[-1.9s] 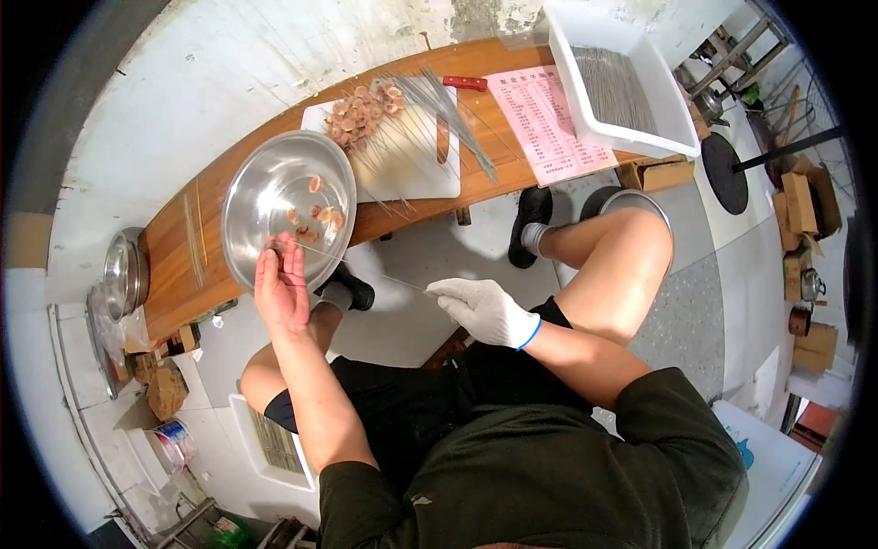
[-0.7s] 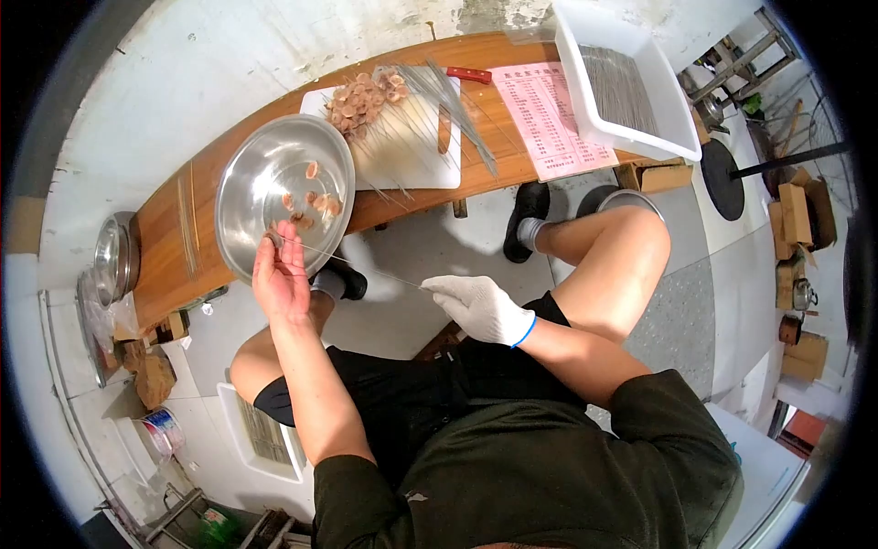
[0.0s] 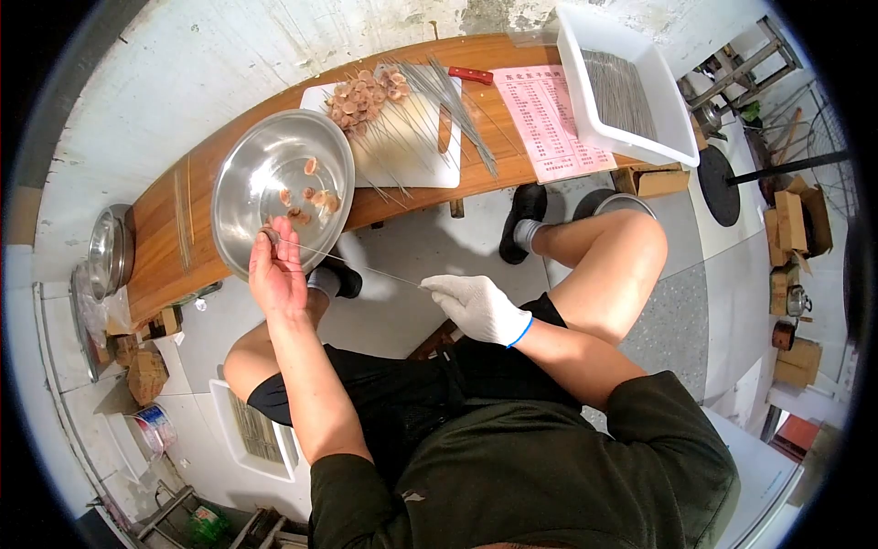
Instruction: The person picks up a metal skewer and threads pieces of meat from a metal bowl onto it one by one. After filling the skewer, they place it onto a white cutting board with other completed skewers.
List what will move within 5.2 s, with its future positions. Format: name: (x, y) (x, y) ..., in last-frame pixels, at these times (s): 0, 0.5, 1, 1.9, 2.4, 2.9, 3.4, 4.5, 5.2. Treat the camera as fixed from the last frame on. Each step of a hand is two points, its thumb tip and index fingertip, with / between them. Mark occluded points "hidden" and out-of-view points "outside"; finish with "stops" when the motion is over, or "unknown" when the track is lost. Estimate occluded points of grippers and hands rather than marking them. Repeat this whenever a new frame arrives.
round meat slice: (269, 233) (271, 234) (272, 233) (276, 230) (279, 232) (275, 233) (279, 237) (286, 228) (293, 225)
left hand: (259, 238)/(268, 227) (261, 237)/(268, 224) (261, 235)/(270, 222) (264, 232)/(274, 219) (267, 232)/(278, 218) (262, 235)/(273, 220) (266, 237)/(277, 226) (278, 232)/(287, 219) (288, 229)/(303, 219)

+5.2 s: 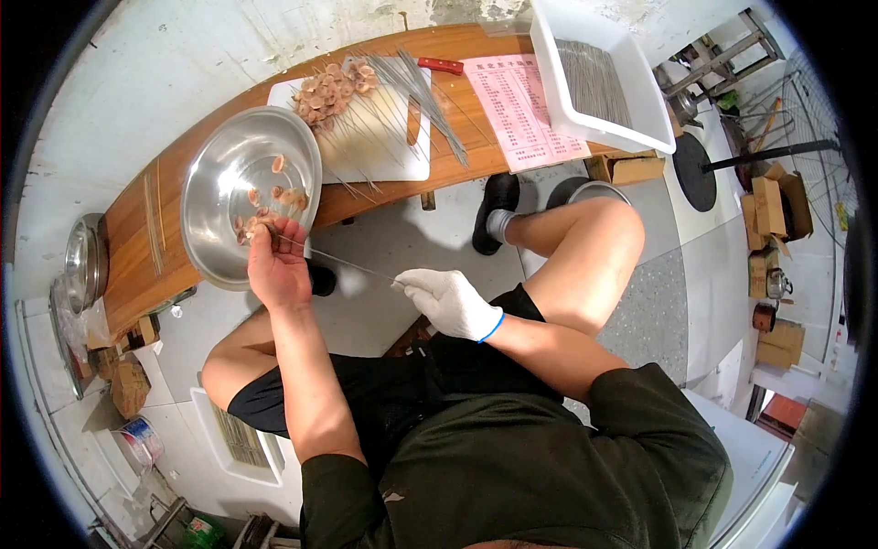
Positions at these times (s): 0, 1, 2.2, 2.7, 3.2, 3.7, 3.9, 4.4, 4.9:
thin metal skewer: (331, 257) (350, 246) (336, 247) (346, 239) (365, 207) (361, 199) (356, 212) (334, 250) (329, 260)
round meat slice: (261, 226) (307, 219) (295, 234) (306, 221) (338, 183) (334, 176) (328, 188) (315, 238) (311, 250)
round meat slice: (277, 163) (277, 163) (277, 163) (277, 163) (277, 163) (267, 175) (262, 180) (256, 215) (246, 223)
left hand: (256, 231)/(270, 220) (299, 222)/(313, 215) (289, 243)/(310, 196) (311, 228)/(318, 206) (261, 180)/(257, 181) (275, 163)/(272, 161) (265, 180)/(266, 177) (247, 225)/(247, 215) (237, 231)/(243, 217)
right hand: (412, 291)/(402, 283) (403, 274)/(394, 266) (408, 276)/(394, 252) (406, 273)/(394, 256) (414, 250)/(401, 248) (410, 238)/(395, 240) (409, 250)/(393, 252) (409, 286)/(394, 286) (407, 293)/(394, 291)

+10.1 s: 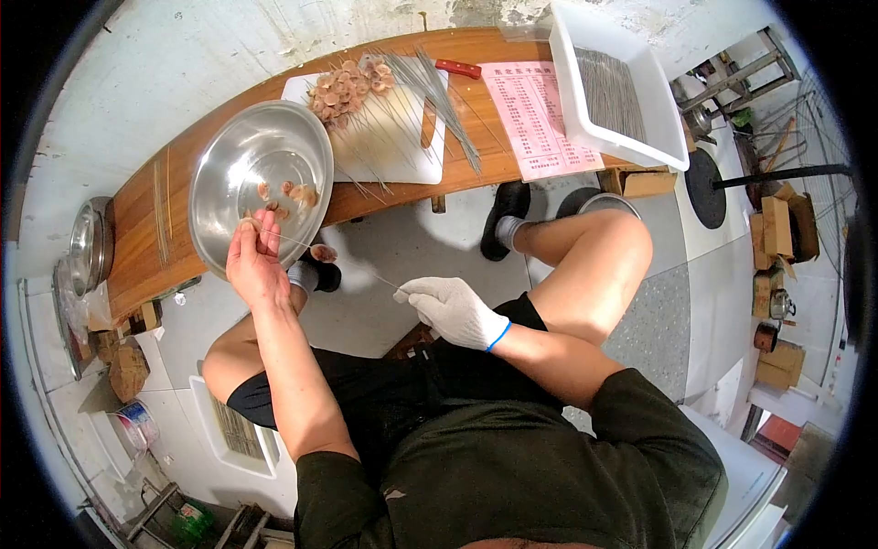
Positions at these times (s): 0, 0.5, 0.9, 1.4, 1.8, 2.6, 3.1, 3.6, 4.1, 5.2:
left hand: (245, 225)/(252, 217) (238, 226)/(247, 217) (240, 226)/(248, 217) (246, 225)/(254, 215) (247, 227)/(257, 216) (253, 229)/(263, 219) stops

